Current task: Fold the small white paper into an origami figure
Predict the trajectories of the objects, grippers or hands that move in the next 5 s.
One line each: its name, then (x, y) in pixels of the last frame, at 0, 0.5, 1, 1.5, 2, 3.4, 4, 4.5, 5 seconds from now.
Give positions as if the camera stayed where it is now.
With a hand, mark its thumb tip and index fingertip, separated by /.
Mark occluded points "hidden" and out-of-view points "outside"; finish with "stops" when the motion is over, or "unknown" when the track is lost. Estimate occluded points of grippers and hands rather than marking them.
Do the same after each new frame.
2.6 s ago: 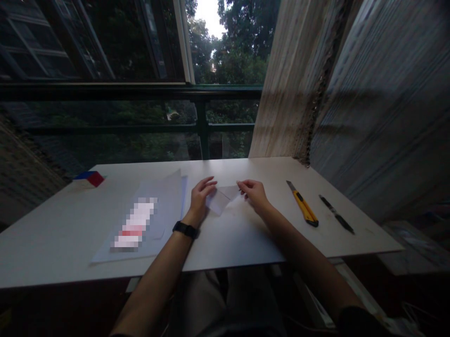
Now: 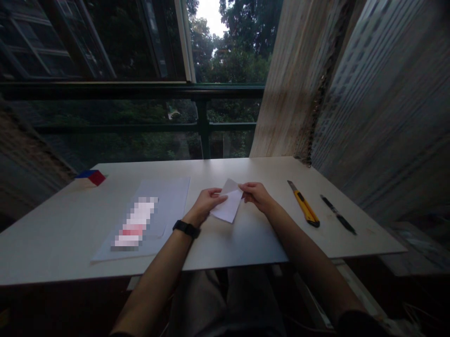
small white folded paper: (228, 201) (228, 196) (225, 206) (220, 213) (219, 215) (220, 216) (221, 215) stops
left hand: (230, 197)/(227, 193) (224, 193)/(224, 189) (227, 198)/(231, 191) (231, 202)/(228, 197) (231, 202)/(226, 200) (232, 202)/(228, 201) (232, 200)/(234, 205) stops
right hand: (238, 186)/(240, 191) (241, 187)/(240, 184) (242, 193)/(238, 190) (235, 198)/(232, 198) (228, 194)/(230, 198) (227, 191)/(234, 195) stops

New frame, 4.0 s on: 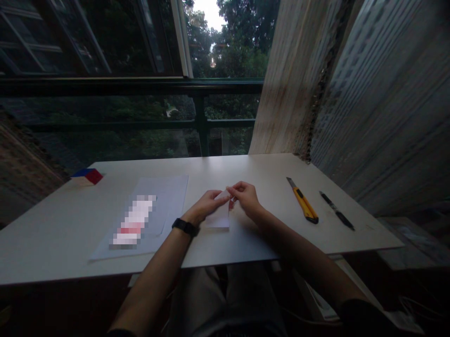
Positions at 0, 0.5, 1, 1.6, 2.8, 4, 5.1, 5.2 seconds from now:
left hand: (230, 197)/(232, 202) (231, 201)/(231, 202) (232, 202)/(232, 204) (232, 202)/(232, 202) (235, 205)/(236, 203) (234, 197)/(223, 207) (219, 184)/(219, 186) (218, 183)/(217, 188)
right hand: (226, 188)/(233, 191) (227, 185)/(232, 189) (227, 186)/(230, 190) (227, 185)/(230, 190) (230, 185)/(233, 191) (231, 183)/(236, 195) (222, 195)/(228, 201) (221, 195)/(227, 201)

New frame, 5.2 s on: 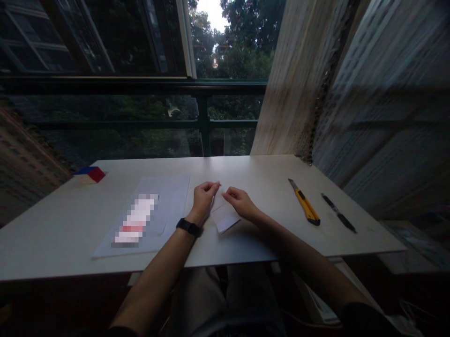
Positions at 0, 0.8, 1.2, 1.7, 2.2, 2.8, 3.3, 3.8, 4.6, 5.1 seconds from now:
small white folded paper: (224, 212) (225, 208) (226, 205) (232, 210) (233, 208) (233, 206) (235, 205) (237, 203) (235, 206) (231, 215)
left hand: (220, 183)/(219, 188) (223, 183)/(223, 189) (225, 185)/(225, 192) (233, 190)/(229, 201) (234, 191)/(230, 200) (233, 191)/(227, 201) (233, 192)/(228, 201) (233, 192)/(225, 203) (232, 189)/(231, 194) (236, 198)/(235, 201)
right hand: (223, 195)/(229, 201) (227, 191)/(232, 198) (228, 188)/(232, 194) (233, 183)/(234, 190) (236, 181)/(237, 188) (237, 180)/(239, 188) (241, 178)/(243, 186) (242, 177)/(244, 186) (237, 181)/(238, 188) (237, 196)/(240, 193)

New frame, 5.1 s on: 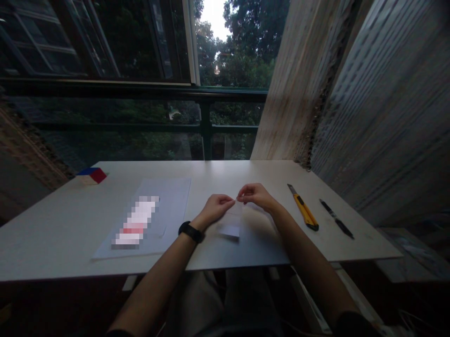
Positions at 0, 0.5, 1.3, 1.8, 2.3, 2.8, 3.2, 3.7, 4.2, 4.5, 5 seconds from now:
small white folded paper: (231, 219) (230, 225) (229, 224) (233, 218) (236, 216) (240, 213) (244, 209) (240, 208) (237, 203) (230, 201) (233, 198)
left hand: (236, 202)/(235, 205) (238, 208)/(236, 213) (239, 205)/(237, 211) (238, 201)/(237, 207) (237, 202)/(237, 206) (237, 203)/(237, 207) (237, 202)/(236, 205) (238, 208)/(237, 191) (236, 200)/(239, 194) (228, 192)/(228, 201) (227, 188)/(229, 196)
right hand: (237, 200)/(240, 197) (241, 208)/(239, 201) (240, 203)/(243, 207) (238, 196)/(242, 201) (243, 193)/(246, 198) (247, 191)/(251, 196) (252, 188)/(256, 194) (250, 188)/(255, 196) (249, 180)/(243, 189) (239, 196)/(236, 192) (238, 198)/(235, 193)

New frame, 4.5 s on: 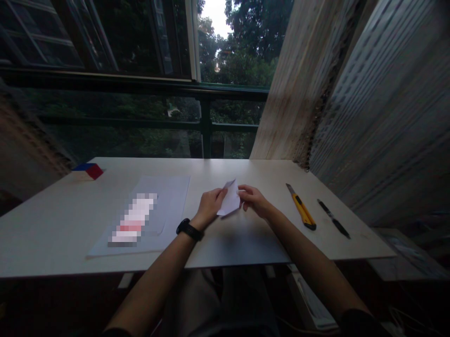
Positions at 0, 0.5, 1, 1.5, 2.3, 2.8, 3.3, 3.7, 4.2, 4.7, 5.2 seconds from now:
small white folded paper: (229, 199) (232, 197) (241, 202) (243, 202) (246, 206) (238, 198) (236, 193) (235, 208) (232, 218) (230, 208) (228, 207)
left hand: (228, 191)/(227, 200) (226, 186)/(228, 195) (232, 194)/(230, 193) (232, 198)/(233, 194) (230, 192)/(231, 195) (227, 188)/(225, 191) (230, 193)/(225, 186) (227, 200)/(233, 199) (232, 197)/(232, 206) (231, 201)/(231, 195) (227, 194)/(230, 194)
right hand: (238, 195)/(235, 191) (237, 197)/(234, 192) (243, 200)/(237, 193) (246, 199)/(238, 189) (248, 201)/(241, 198) (244, 204)/(237, 193) (247, 186)/(247, 186) (241, 197)/(241, 199) (235, 201)/(235, 202) (245, 199)/(239, 195) (248, 196)/(245, 194)

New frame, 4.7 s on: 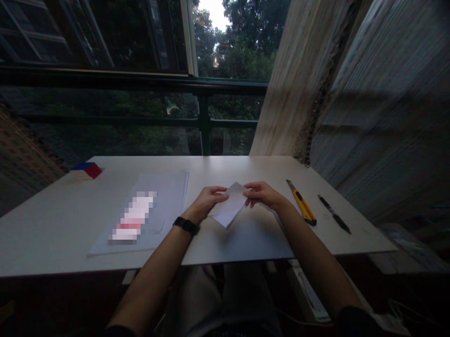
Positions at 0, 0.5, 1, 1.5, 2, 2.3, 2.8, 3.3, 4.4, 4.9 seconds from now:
small white folded paper: (229, 205) (228, 204) (228, 204) (228, 206) (229, 209) (229, 208) (229, 197) (231, 197) (247, 199) (247, 203)
left hand: (230, 198)/(231, 192) (226, 191)/(229, 191) (230, 194)/(228, 191) (234, 198)/(231, 198) (233, 196)/(232, 199) (233, 196)/(231, 201) (228, 188)/(229, 191) (232, 189)/(230, 182) (227, 193)/(229, 185) (230, 196)/(228, 188)
right hand: (245, 196)/(239, 192) (248, 192)/(244, 190) (240, 188)/(241, 194) (239, 190)/(239, 194) (237, 192)/(236, 194) (236, 193)/(237, 196) (243, 182)/(240, 186) (235, 189)/(236, 191) (249, 194)/(241, 186) (244, 198)/(235, 191)

